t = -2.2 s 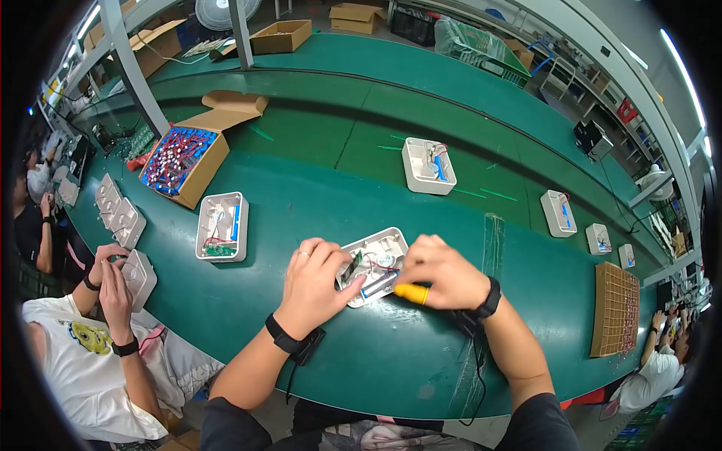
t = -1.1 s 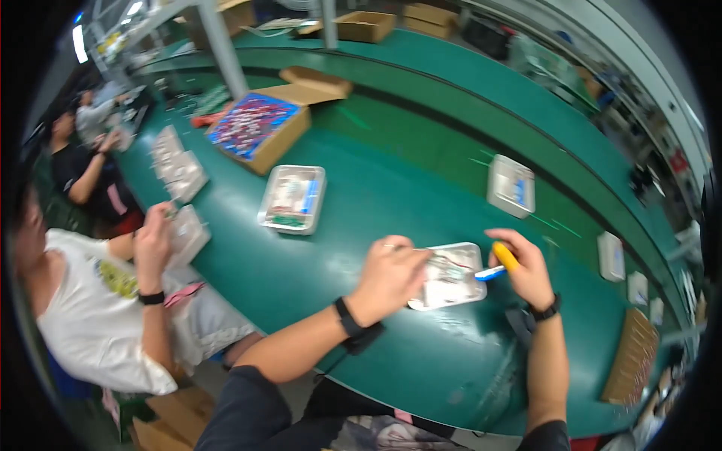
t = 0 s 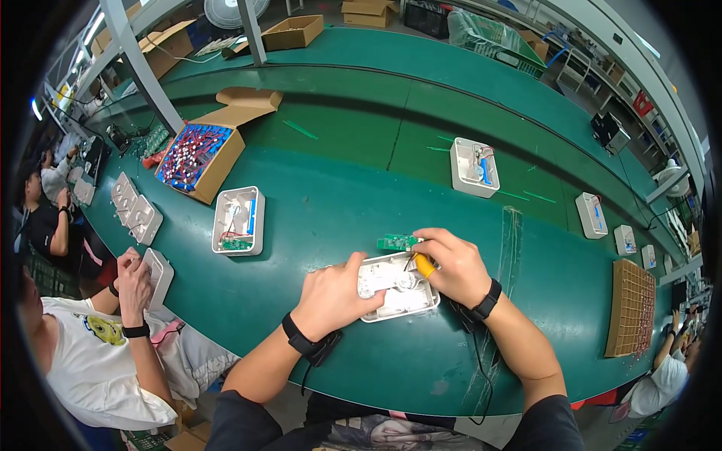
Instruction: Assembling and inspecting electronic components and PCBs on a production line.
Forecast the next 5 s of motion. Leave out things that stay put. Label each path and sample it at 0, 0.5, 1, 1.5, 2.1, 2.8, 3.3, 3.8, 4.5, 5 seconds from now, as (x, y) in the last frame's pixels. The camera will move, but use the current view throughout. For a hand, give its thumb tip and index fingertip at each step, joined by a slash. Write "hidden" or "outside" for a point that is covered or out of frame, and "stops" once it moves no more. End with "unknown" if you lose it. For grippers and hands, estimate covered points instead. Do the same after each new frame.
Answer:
white plastic housing: (397, 288) (407, 304) (401, 314) (400, 312) (394, 309) (386, 302) (396, 300) (399, 281) (395, 251) (409, 243)
green circuit board: (397, 242) (387, 266) (383, 280) (386, 279) (384, 275) (376, 269) (387, 266) (388, 252) (366, 237) (382, 226)
left hand: (382, 299)/(360, 263) (387, 289)/(376, 243) (382, 294)/(375, 274) (383, 292)/(377, 287) (380, 288)/(372, 283) (375, 283)/(364, 278) (386, 279)/(372, 275) (384, 266)/(371, 266) (372, 242)/(359, 246) (383, 236)/(368, 241)
right hand: (420, 259)/(416, 250) (415, 267)/(411, 259) (411, 285)/(406, 276) (414, 284)/(405, 277) (411, 282)/(403, 274) (406, 276)/(399, 270) (414, 272)/(409, 264) (412, 245)/(409, 236) (420, 239)/(411, 226) (438, 214)/(436, 204)

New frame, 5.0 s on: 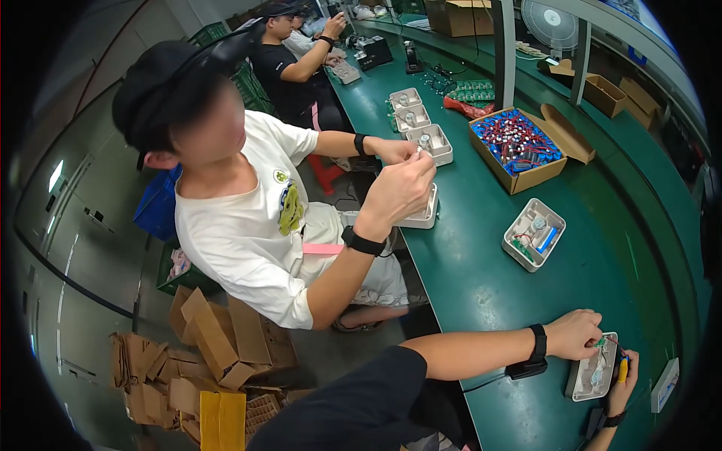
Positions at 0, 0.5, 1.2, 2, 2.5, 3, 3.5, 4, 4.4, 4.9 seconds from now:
white plastic housing: (593, 368) (589, 371) (588, 374) (581, 376) (582, 379) (581, 379) (581, 379) (580, 378) stops
left hand: (592, 350)/(581, 345) (589, 354)/(579, 348) (586, 357)/(578, 349) (580, 359)/(575, 348) stops
right hand: (620, 362)/(624, 354) (610, 362)/(610, 368) (612, 360)/(613, 360) (607, 365)/(609, 364) stops

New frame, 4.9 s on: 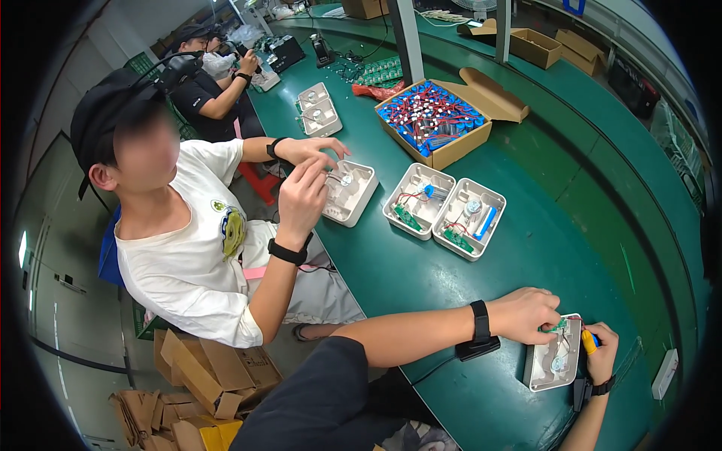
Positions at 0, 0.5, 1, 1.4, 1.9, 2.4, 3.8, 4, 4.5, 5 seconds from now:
white plastic housing: (554, 354) (553, 354) (552, 351) (553, 353) (549, 348) (546, 339) (537, 360) (537, 360) (539, 359) (543, 361)
green circuit board: (556, 326) (556, 324) (556, 322) (557, 324) (548, 317) (541, 311) (539, 327) (539, 328) (541, 328) (553, 330)
blue cylindrical battery: (596, 338) (596, 338) (595, 337) (595, 341) (589, 336) (576, 325) (570, 337) (576, 342) (556, 352) (557, 361)

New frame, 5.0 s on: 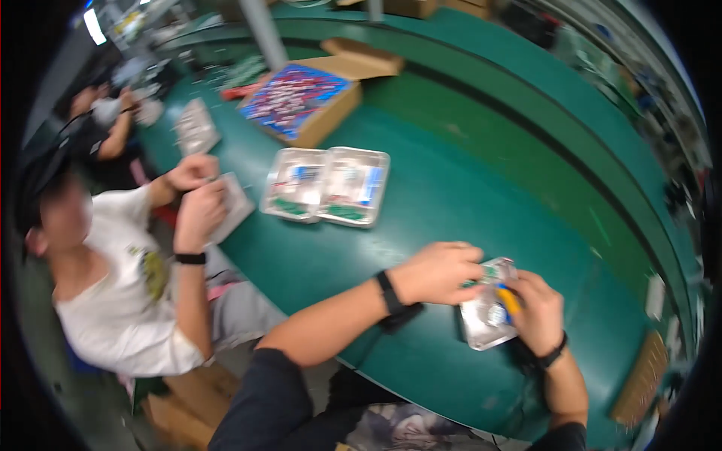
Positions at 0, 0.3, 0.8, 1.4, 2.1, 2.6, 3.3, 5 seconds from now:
right hand: (505, 296)/(506, 284) (506, 291)/(509, 282) (505, 280)/(509, 265) (506, 280)/(509, 271) (505, 282)/(508, 275) (506, 281)/(509, 274) stops

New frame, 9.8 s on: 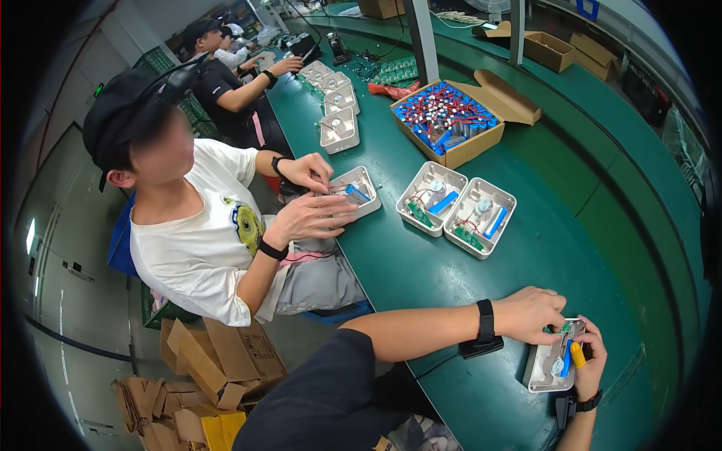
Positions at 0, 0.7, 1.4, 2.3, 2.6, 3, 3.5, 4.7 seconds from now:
white plastic housing: (553, 357) (552, 351) (547, 341) (543, 340) (546, 344) (553, 352) (550, 349) (645, 282)
white plastic housing: (481, 216) (481, 216) (481, 216) (481, 216) (481, 216) (481, 216) (518, 248) (531, 308)
right hand: (571, 345)/(574, 342) (571, 338)/(573, 336) (565, 330)/(565, 324) (563, 328)/(562, 322) (564, 332)/(564, 325) (570, 353)/(575, 344) (531, 391)/(532, 379) (528, 351)/(538, 337)

